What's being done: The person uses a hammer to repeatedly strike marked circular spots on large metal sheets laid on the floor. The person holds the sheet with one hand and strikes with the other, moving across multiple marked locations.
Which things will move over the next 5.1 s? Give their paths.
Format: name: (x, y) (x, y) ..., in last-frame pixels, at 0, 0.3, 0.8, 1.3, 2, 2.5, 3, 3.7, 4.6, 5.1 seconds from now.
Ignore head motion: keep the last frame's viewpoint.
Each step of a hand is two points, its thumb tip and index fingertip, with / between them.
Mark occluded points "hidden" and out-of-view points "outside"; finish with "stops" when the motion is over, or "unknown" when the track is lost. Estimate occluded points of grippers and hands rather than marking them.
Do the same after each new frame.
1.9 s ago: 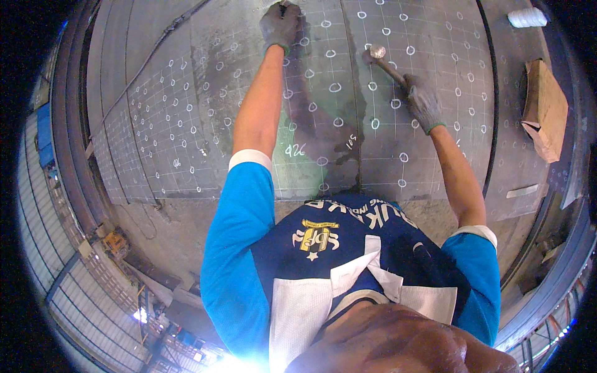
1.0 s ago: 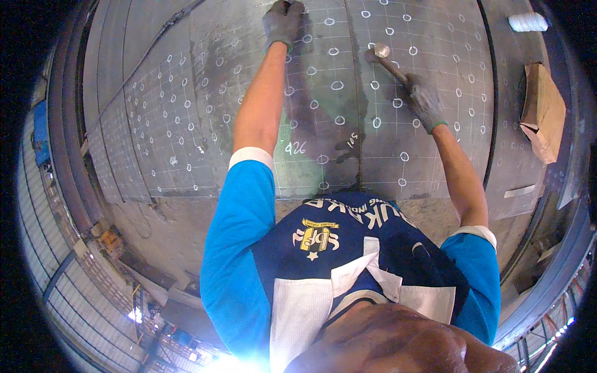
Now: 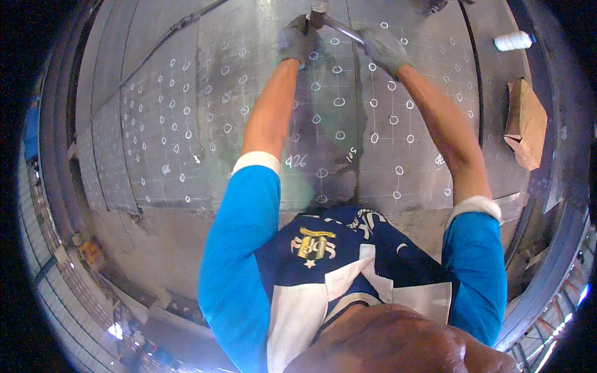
metal-handled hammer: (334, 24) (372, 68) (370, 83) (370, 83) (336, 27) (340, 42) (348, 86) (353, 89) (306, 60) (267, 40)
small metal center punch: (308, 22) (278, 24) (276, 34) (276, 34) (282, 34) (292, 33) (226, 45) (232, 44) (238, 42) (245, 41)
left hand: (319, 25)/(311, 23) (292, 25)/(290, 25) (290, 35)/(283, 38) (291, 36)/(284, 34) (294, 36)/(283, 34) (298, 35)/(290, 31) (239, 44)/(236, 46) (244, 44)/(238, 46) (245, 42)/(238, 41) (251, 45)/(243, 42)
right hand: (364, 40)/(366, 37) (385, 93)/(384, 90) (391, 107)/(387, 93) (390, 104)/(386, 92) (347, 41)/(346, 32) (363, 66)/(359, 57) (376, 106)/(372, 95) (378, 105)/(373, 92) (332, 72)/(330, 64) (294, 49)/(296, 47)

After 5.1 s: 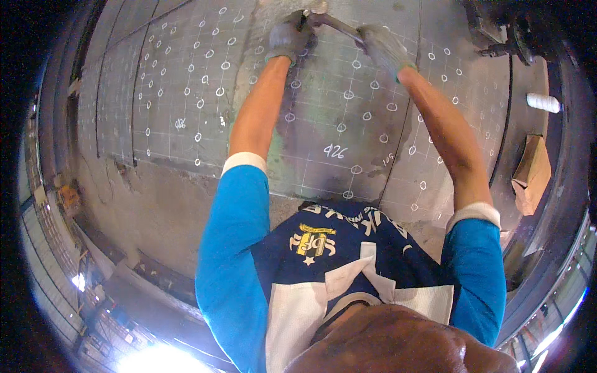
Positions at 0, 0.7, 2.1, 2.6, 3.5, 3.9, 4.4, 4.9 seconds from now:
metal-handled hammer: (335, 24) (355, 69) hidden (396, 90) (401, 137) (419, 141) (411, 147) (395, 144)
small metal center punch: (305, 17) hidden hidden (247, 13) hidden hidden hidden (228, 42)
left hand: (312, 23)/(302, 17) (287, 1)/(289, 7) (292, 1)/(283, 0) (257, 12)/(256, 14) (236, 173)/(242, 173) (228, 175)/(230, 174) (203, 143)/(203, 142) (239, 46)/(239, 42)
right hand: (360, 42)/(361, 41) (378, 84)/(377, 80) outside (407, 114)/(409, 112) (403, 163)/(409, 154) (425, 159)/(429, 152) (399, 163)/(401, 153) (390, 147)/(380, 152)

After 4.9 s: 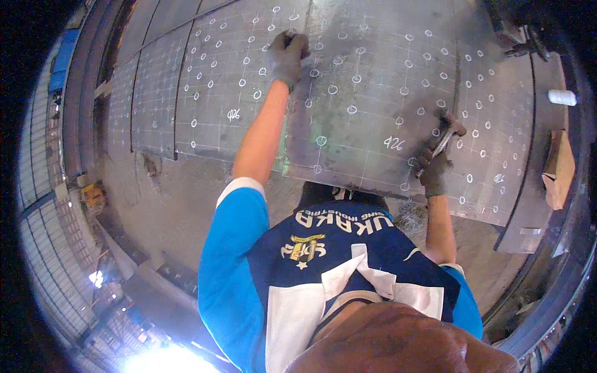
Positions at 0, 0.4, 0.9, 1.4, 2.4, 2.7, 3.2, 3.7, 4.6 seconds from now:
metal-handled hammer: (445, 139) (446, 138) (432, 130) (429, 131) (365, 44) (370, 40) (379, 34) (400, 90) (402, 89)
small metal center punch: (290, 36) (306, 13) (311, 12) (309, 13) (314, 15) (316, 14) (309, 14) (325, 23) (330, 24)
left hand: (302, 40)/(299, 38) (321, 14)/(319, 18) (322, 13)/(320, 16) (321, 15)/(319, 17) (324, 17)/(323, 17) (324, 18)/(321, 17) (319, 16)/(320, 18) (336, 29)/(333, 30) (340, 27)/(341, 29)
right hand: (440, 142)/(432, 146) (439, 151)/(431, 149) (423, 146)/(419, 149) (424, 147)/(417, 150) (380, 62)/(378, 62) outside (385, 54)/(386, 55) (411, 114)/(413, 104) (413, 114)/(413, 100)

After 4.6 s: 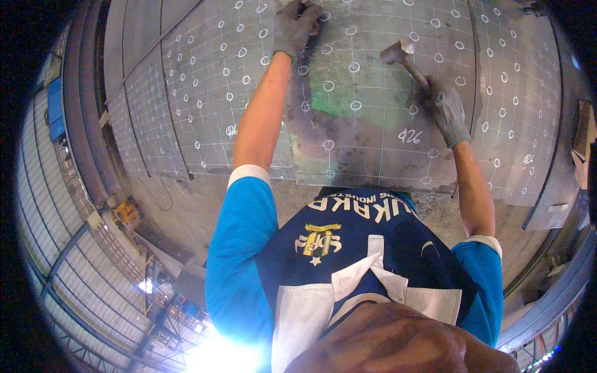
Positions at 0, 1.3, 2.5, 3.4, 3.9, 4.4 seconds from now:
metal-handled hammer: (409, 65) (418, 78) (413, 75) (387, 23) (422, 95) (439, 109)
small metal center punch: (303, 6) (317, 15) (331, 18) (348, 16) (284, 57) hidden
left hand: (316, 6)/(318, 9) (333, 22)/(324, 19) (346, 24)/(336, 21) (362, 26)/(353, 19) (296, 56)/(292, 50) (238, 161)/(242, 157)
right hand: (428, 94)/(425, 77) (430, 102)/(433, 90) (428, 113)/(431, 91) (417, 41)/(412, 34) (430, 122)/(430, 115) (420, 132)/(422, 124)

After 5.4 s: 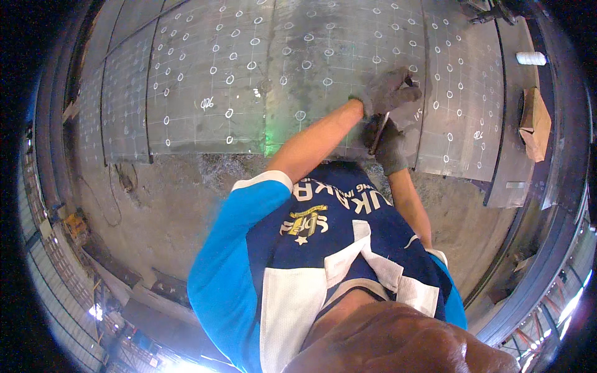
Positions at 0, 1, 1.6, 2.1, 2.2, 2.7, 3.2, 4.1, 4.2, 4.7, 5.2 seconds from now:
metal-handled hammer: (381, 129) (386, 105) (386, 105) (386, 105) (387, 105) (386, 104) (377, 96) (305, 24) (324, 33) (369, 91) (366, 90)
small metal center punch: hidden (266, 22) (264, 23) (262, 24) (266, 22) (267, 21) (271, 19) (278, 20) (270, 21) (289, 32) (291, 29)
left hand: (410, 92)/(405, 76) (277, 23)/(271, 27) (265, 24)/(262, 27) (274, 24)/(267, 28) (278, 22)/(272, 27) (280, 23)/(271, 23) (282, 17)/(279, 18) (287, 23)/(278, 23) (280, 20)/(272, 22) (302, 35)/(292, 35) (303, 34)/(296, 36)
right hand: (385, 118)/(377, 119) (381, 121)/(375, 127) (380, 122)/(376, 127) (382, 122)/(376, 127) (382, 122)/(375, 128) (383, 121)/(374, 126) (378, 115)/(369, 124) (330, 34)/(335, 38) (339, 52)/(343, 55) (379, 115)/(382, 102) (382, 113)/(380, 103)

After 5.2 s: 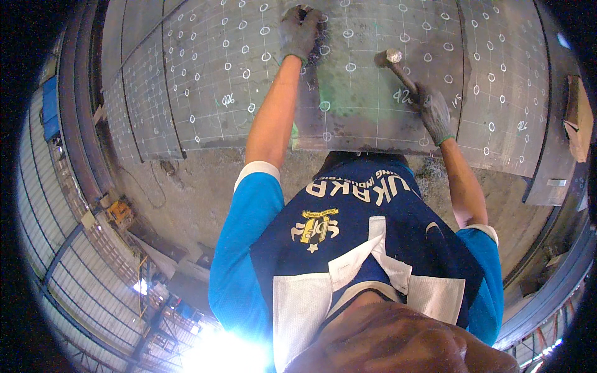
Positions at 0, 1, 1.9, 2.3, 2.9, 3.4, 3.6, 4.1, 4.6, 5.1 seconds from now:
metal-handled hammer: (398, 71) outside (405, 83) (404, 81) (404, 80) (396, 57) (413, 31) (406, 46) (398, 88) (398, 87)
small metal center punch: (303, 11) (312, 10) (329, 21) (329, 21) (329, 20) (335, 20) (335, 22) (327, 19) (283, 29) (281, 31)
left hand: (318, 14)/(312, 17) (324, 13)/(314, 13) (345, 27)/(331, 22) (345, 27)/(333, 22) (343, 26)/(330, 22) (348, 28)/(336, 24) (347, 28)/(338, 28) (341, 26)/(331, 22) (297, 30)/(286, 29) (295, 32)/(286, 30)
right hand: (417, 97)/(415, 85) outside (423, 107)/(422, 98) (421, 109)/(421, 98) (421, 109)/(422, 97) (415, 84)/(417, 76) (416, 32)/(412, 32) (410, 72)/(406, 86) (408, 109)/(405, 109) (407, 110)/(407, 112)

